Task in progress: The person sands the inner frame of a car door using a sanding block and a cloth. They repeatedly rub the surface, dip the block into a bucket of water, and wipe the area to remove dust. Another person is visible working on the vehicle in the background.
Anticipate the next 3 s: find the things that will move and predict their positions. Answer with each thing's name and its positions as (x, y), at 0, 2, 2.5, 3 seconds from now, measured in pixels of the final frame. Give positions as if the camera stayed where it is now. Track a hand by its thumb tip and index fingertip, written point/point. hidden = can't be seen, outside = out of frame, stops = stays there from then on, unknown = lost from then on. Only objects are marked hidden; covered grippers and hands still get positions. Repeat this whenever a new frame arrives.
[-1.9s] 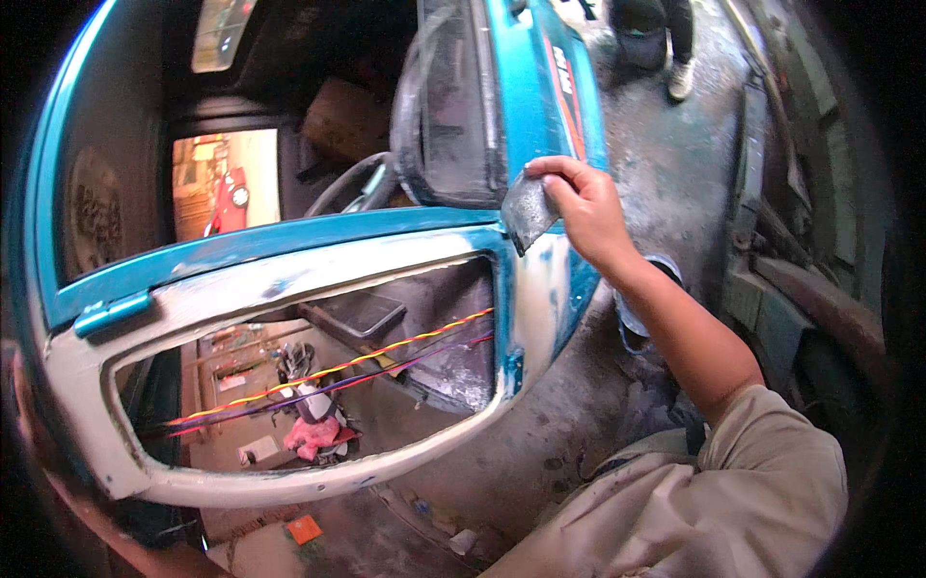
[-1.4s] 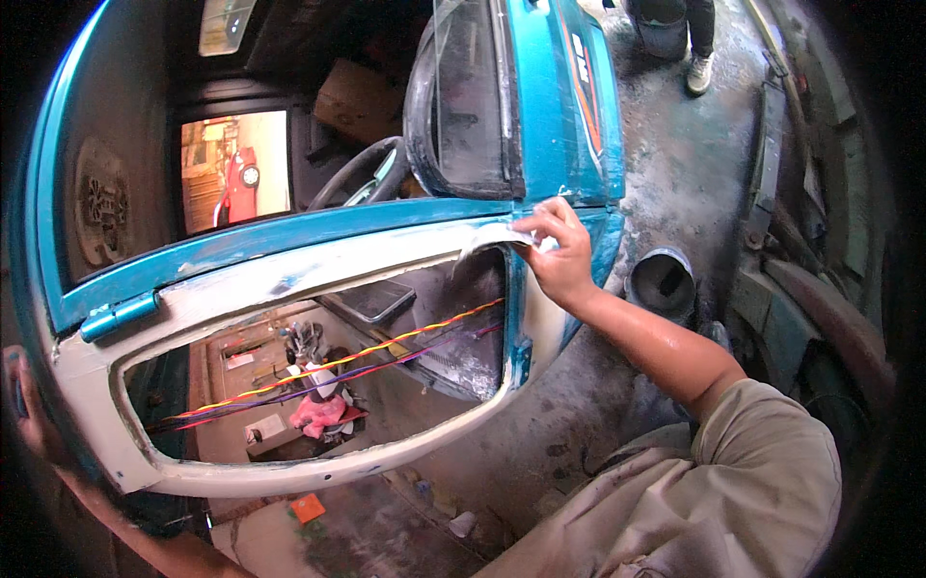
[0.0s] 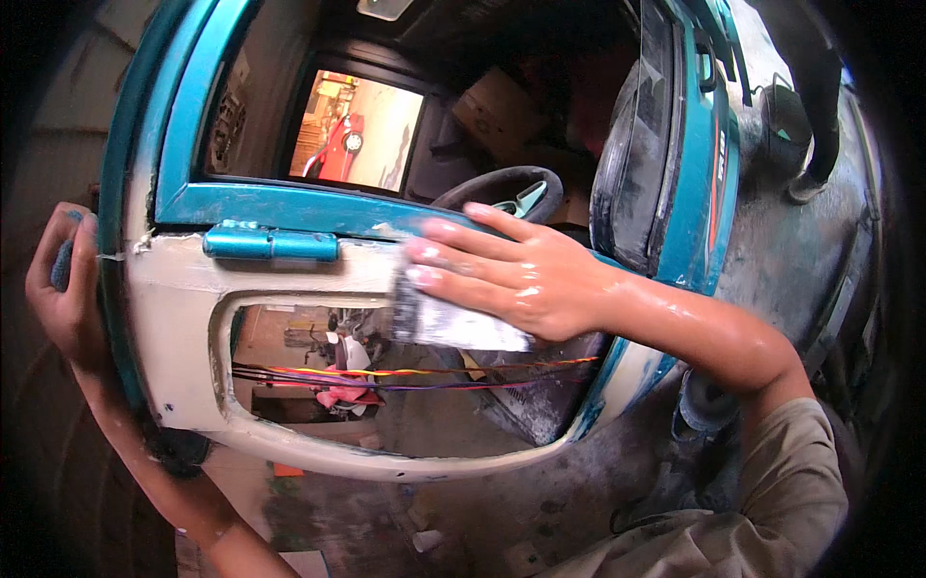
sanding block wrapped in gray sandpaper: (451, 314) (449, 317) (424, 315) (387, 311)
right hand: (479, 303)/(413, 276) (475, 304)/(418, 267) (455, 286)/(384, 266) (411, 285)/(332, 262)

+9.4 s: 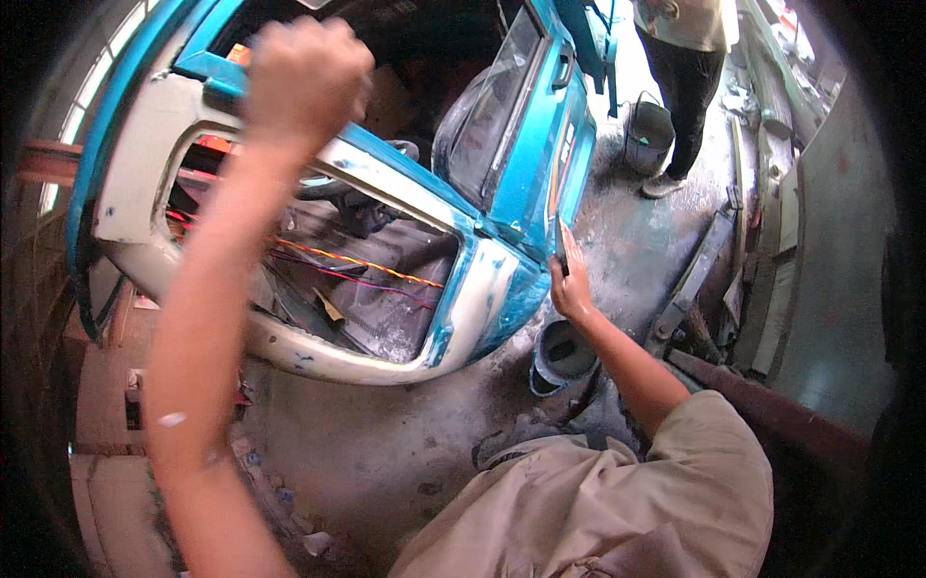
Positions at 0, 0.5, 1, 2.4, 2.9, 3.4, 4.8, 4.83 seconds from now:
sanding block wrapped in gray sandpaper: (561, 251) (592, 264) (614, 316) (615, 368) (606, 374) (578, 312) (297, 141) (295, 139)
blue cloth: hidden (428, 198) (540, 345) hidden (557, 367) (487, 289) (140, 60) (143, 59)
left hand: (342, 60)/(330, 68) (466, 215)/(461, 221) (548, 342)/(537, 339) (570, 376)/(569, 369) (550, 378)/(551, 364) (495, 312)/(476, 289) (112, 79)/(124, 49) (115, 76)/(127, 45)
right hand: (553, 257)/(563, 224) (589, 274)/(593, 263) (610, 321)/(611, 314) (623, 359)/(614, 359) (608, 377)/(602, 381) (578, 314)/(574, 319) (298, 168)/(293, 124) (297, 168)/(293, 123)

